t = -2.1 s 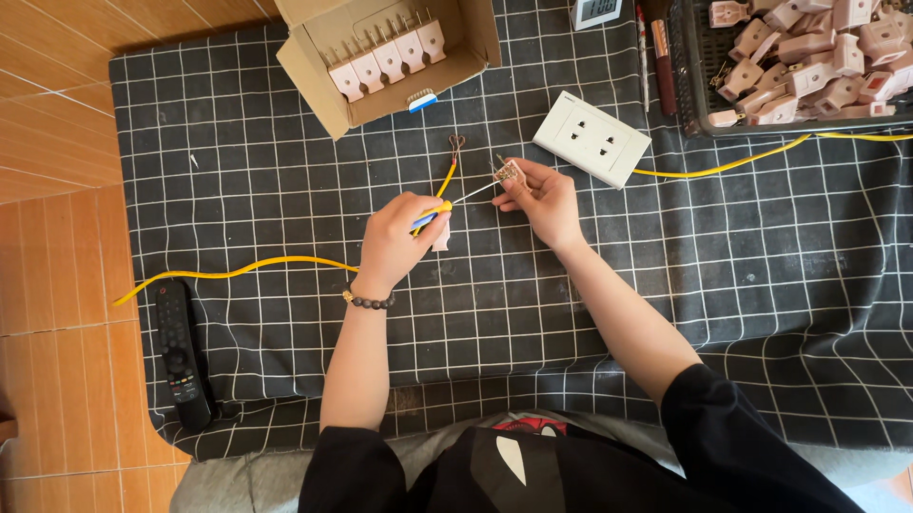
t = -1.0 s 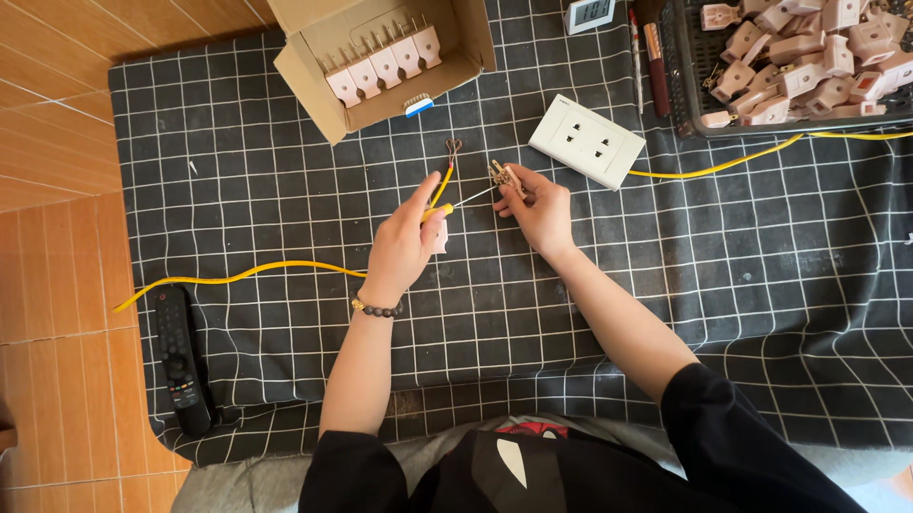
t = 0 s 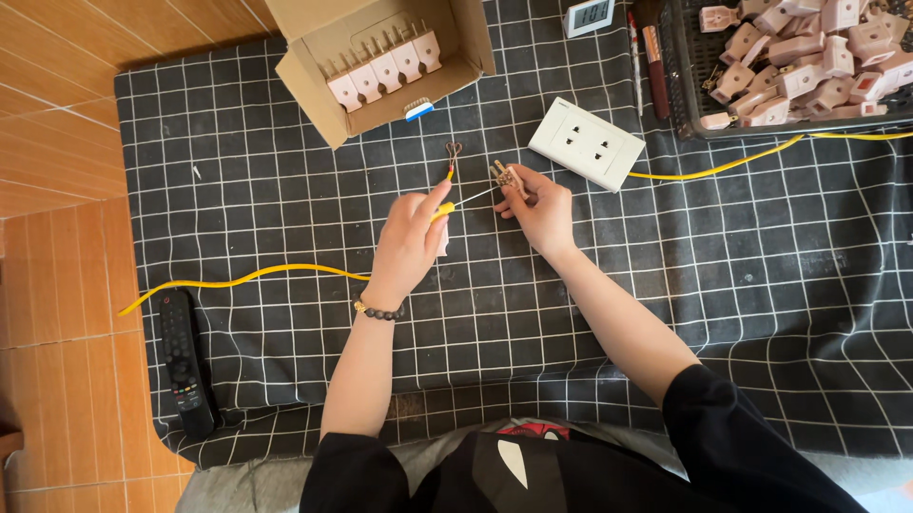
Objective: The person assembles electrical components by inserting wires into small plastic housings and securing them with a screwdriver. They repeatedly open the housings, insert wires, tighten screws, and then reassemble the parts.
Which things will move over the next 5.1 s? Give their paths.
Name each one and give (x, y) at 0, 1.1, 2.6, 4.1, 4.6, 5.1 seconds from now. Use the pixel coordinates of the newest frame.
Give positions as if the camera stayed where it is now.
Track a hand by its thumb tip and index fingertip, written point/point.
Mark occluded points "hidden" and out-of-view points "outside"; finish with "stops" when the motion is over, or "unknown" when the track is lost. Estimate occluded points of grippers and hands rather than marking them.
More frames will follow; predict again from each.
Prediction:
yellow and blue screwdriver: (448, 208) (446, 212) (388, 191) stops
pink plug body with prongs: (508, 178) (506, 179) (511, 177) (476, 215) stops
pink plug cover: (442, 244) (442, 244) (441, 239) (473, 216) stops
left hand: (442, 218)/(446, 182) (440, 219)/(466, 204) (445, 261)/(454, 220) (487, 234)/(474, 215) (490, 234)/(483, 215) (475, 218)/(476, 190)
right hand: (506, 187)/(508, 165) (505, 189)/(505, 168) (528, 173)/(504, 157) (488, 209)/(465, 199) (476, 225)/(466, 200) (470, 232)/(461, 205)

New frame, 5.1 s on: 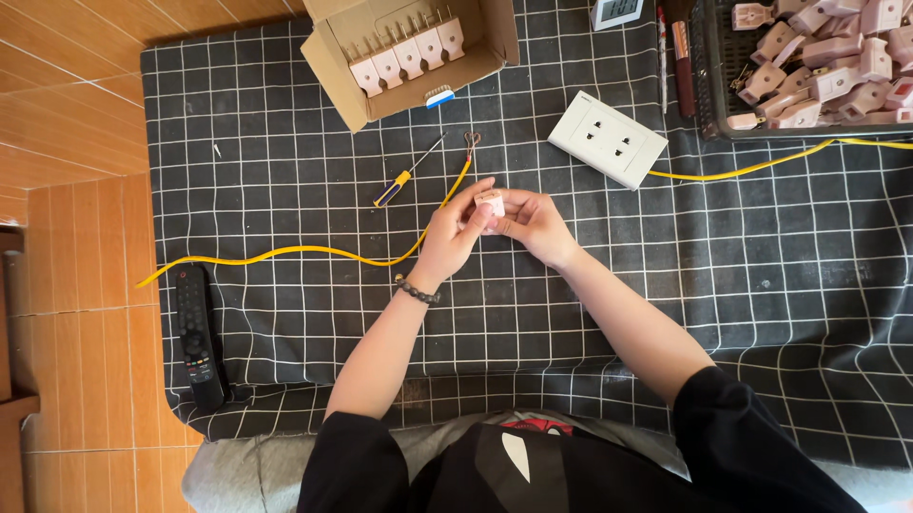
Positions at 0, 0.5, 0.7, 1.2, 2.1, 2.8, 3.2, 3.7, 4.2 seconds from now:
yellow and blue screwdriver: (404, 177) (404, 177) (404, 177) (404, 177) (404, 177) (404, 177) (404, 177) (426, 179) (457, 205)
pink plug body with prongs: (491, 208) (490, 209) (491, 213) (528, 176) (489, 213) (492, 206) (502, 196) (521, 169) (522, 170)
pink plug cover: (491, 208) (490, 209) (491, 214) (528, 177) (489, 215) (492, 208) (503, 197) (522, 169) (522, 169)
left hand: (488, 209)/(491, 181) (489, 205)/(495, 184) (481, 201)/(490, 183) (453, 223)/(454, 212) (474, 199)/(458, 181) (481, 216)/(467, 174) (442, 186)/(436, 173) (402, 180)/(413, 163) (459, 212)/(459, 198)
right hand: (482, 223)/(475, 195) (485, 221)/(476, 197) (486, 210)/(474, 194) (526, 175)/(514, 165) (488, 225)/(485, 197) (489, 216)/(484, 194) (496, 199)/(489, 189) (510, 180)/(513, 165) (510, 182)/(518, 172)

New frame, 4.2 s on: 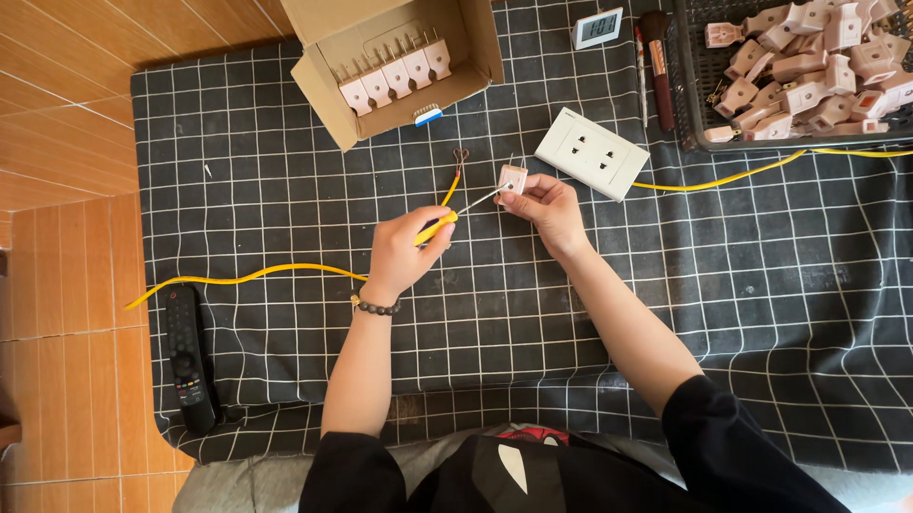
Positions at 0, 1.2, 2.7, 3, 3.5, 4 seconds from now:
yellow and blue screwdriver: (449, 218) (454, 221) (453, 222) (448, 227) (395, 217) (430, 221)
pink plug body with prongs: (512, 182) (510, 189) (477, 222) (475, 227) (484, 210) (496, 194)
pink plug cover: (512, 182) (507, 190) (477, 223) (475, 228) (484, 212) (496, 196)
left hand: (451, 225)/(451, 212) (459, 228)/(461, 211) (485, 230)/(473, 206) (478, 229)/(470, 219) (411, 208)/(431, 204) (431, 219)/(421, 215)
right hand: (501, 195)/(508, 185) (504, 199)/(518, 193) (477, 237)/(472, 221) (475, 241)/(469, 224) (485, 220)/(481, 210) (491, 202)/(491, 194)

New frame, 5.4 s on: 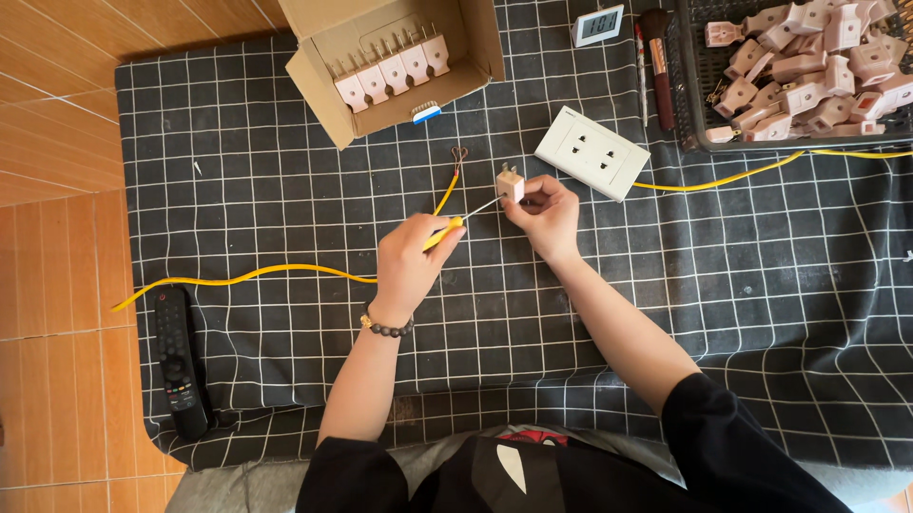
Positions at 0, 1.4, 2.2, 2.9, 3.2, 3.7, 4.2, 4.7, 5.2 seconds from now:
left hand: (460, 228)/(449, 227) (447, 224)/(447, 186) (446, 222)/(441, 181) (446, 226)/(454, 190) (444, 222)/(448, 182) (437, 215)/(422, 170) (445, 224)/(452, 188) (445, 221)/(457, 188) (442, 220)/(452, 179)

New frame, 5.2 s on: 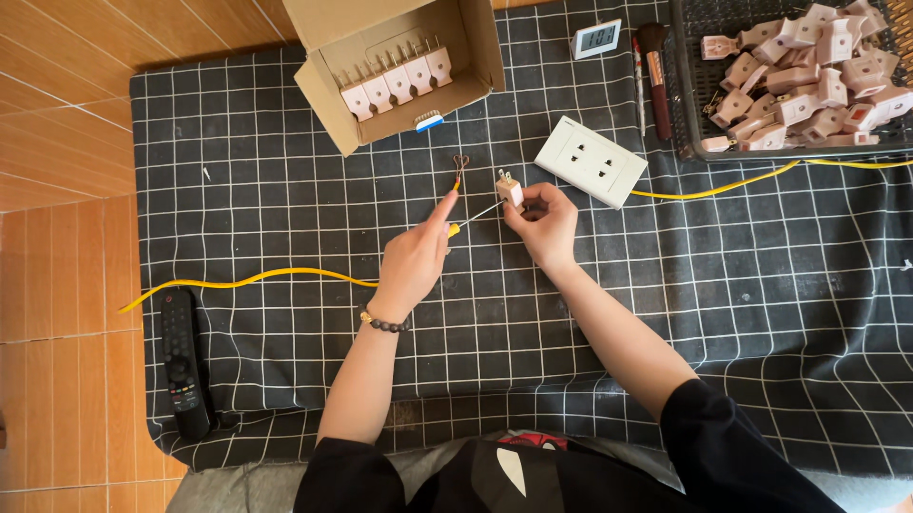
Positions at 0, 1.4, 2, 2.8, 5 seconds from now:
yellow and blue screwdriver: (452, 229) (385, 182) (375, 179) stops
pink plug body with prongs: (509, 191) (525, 173) (440, 71) hidden (468, 55)
pink plug cover: (506, 192) (525, 173) (440, 71) hidden (468, 55)
left hand: (443, 229)/(453, 189) (385, 189)/(386, 172) (377, 184)/(375, 167) (380, 189)/(380, 173) (379, 187)/(379, 174)
right hand: (502, 205)/(518, 193) (516, 189)/(551, 155) (437, 75)/(449, 50) (475, 53)/(467, 54) (726, 373)/(781, 487)

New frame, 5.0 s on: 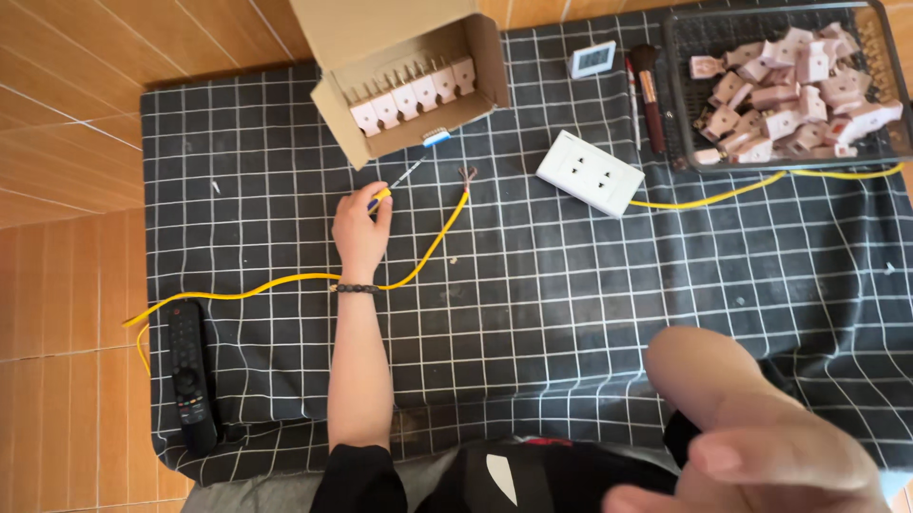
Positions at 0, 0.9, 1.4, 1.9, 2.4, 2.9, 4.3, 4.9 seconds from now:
yellow and blue screwdriver: (382, 194) (387, 194) (400, 197) (435, 214) (467, 225) (469, 223) (462, 226) (463, 232)
pink two-pin plug: hidden hidden (677, 106) (531, 193) (530, 194) (522, 198) stops
left hand: (385, 201)/(385, 189) (391, 198)/(390, 187) (403, 203)/(403, 191) (434, 229)/(434, 208) (467, 234)/(472, 219) (462, 232)/(475, 224) (450, 229)/(459, 219) (454, 231)/(463, 224)
right hand: (717, 366)/(773, 470) (762, 112)/(759, 102) (690, 99)/(677, 102) (545, 191)/(522, 176) (544, 194)/(524, 172) (536, 199)/(516, 181) (520, 212)/(520, 185) (520, 212)/(519, 187)

